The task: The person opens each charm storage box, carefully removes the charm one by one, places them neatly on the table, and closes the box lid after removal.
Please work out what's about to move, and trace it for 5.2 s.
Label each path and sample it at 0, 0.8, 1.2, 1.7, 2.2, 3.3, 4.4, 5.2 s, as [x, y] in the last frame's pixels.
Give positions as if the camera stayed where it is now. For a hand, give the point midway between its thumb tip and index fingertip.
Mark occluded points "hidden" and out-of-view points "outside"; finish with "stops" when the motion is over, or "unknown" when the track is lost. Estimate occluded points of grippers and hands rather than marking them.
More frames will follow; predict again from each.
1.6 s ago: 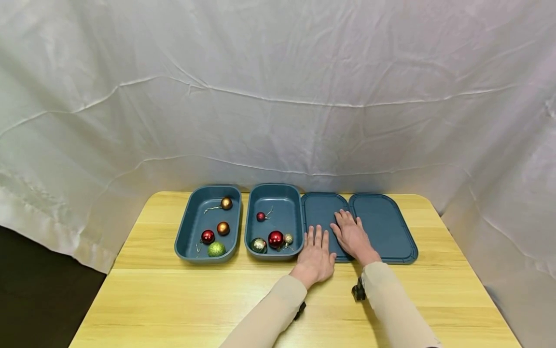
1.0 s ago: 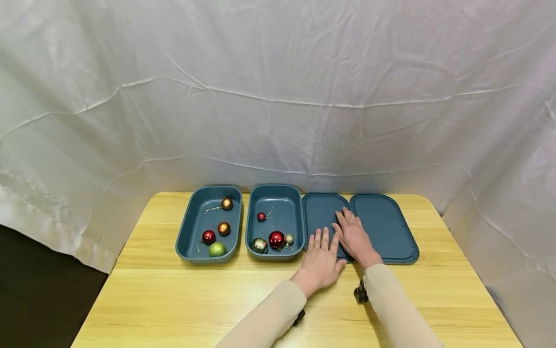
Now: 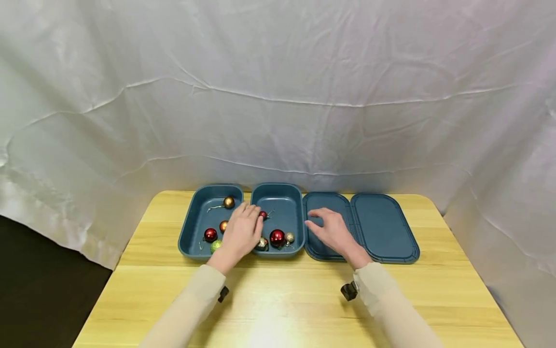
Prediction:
large shiny gold ball ornament: [262, 244] [262, 244] [262, 244] [259, 241] [261, 237] [270, 251] [269, 283] [270, 284]
right hand: [307, 218] [269, 239] [265, 241] [261, 243] [264, 237] [274, 250] [272, 283] [273, 286]

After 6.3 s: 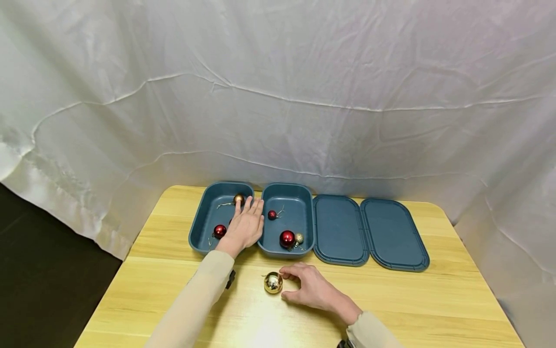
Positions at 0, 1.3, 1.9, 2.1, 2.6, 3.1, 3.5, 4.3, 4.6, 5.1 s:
large shiny red ball ornament: [288, 239] [283, 240] [279, 240] [278, 240] [277, 239] [282, 235] [288, 238] [294, 262] [295, 276] [297, 285]
right hand: [282, 284] [288, 237] [281, 239] [280, 240] [278, 238] [284, 235] [289, 239] [294, 263] [295, 278] [298, 288]

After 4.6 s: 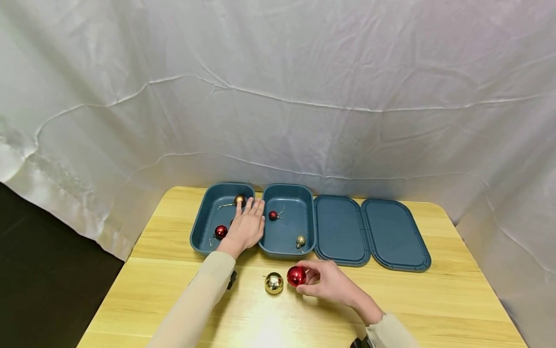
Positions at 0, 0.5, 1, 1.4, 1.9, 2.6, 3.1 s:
large shiny red ball ornament: [296, 276] [298, 285] [298, 286] [297, 286] [298, 286] [300, 285] [308, 287]
right hand: [296, 278] [299, 289] [298, 289] [299, 289] [300, 289] [302, 284] [300, 255]

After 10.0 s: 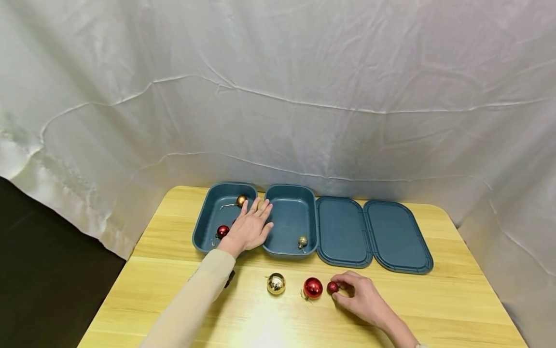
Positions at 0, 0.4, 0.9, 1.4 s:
right hand: [334, 289] [333, 290] [333, 289] [330, 258]

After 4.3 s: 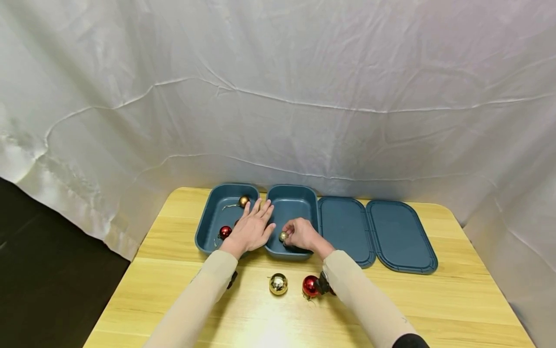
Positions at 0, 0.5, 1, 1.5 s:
small glittery gold ball ornament: [284, 237] [284, 237] [293, 232] [307, 230]
right hand: [285, 238] [285, 238] [293, 234] [307, 232]

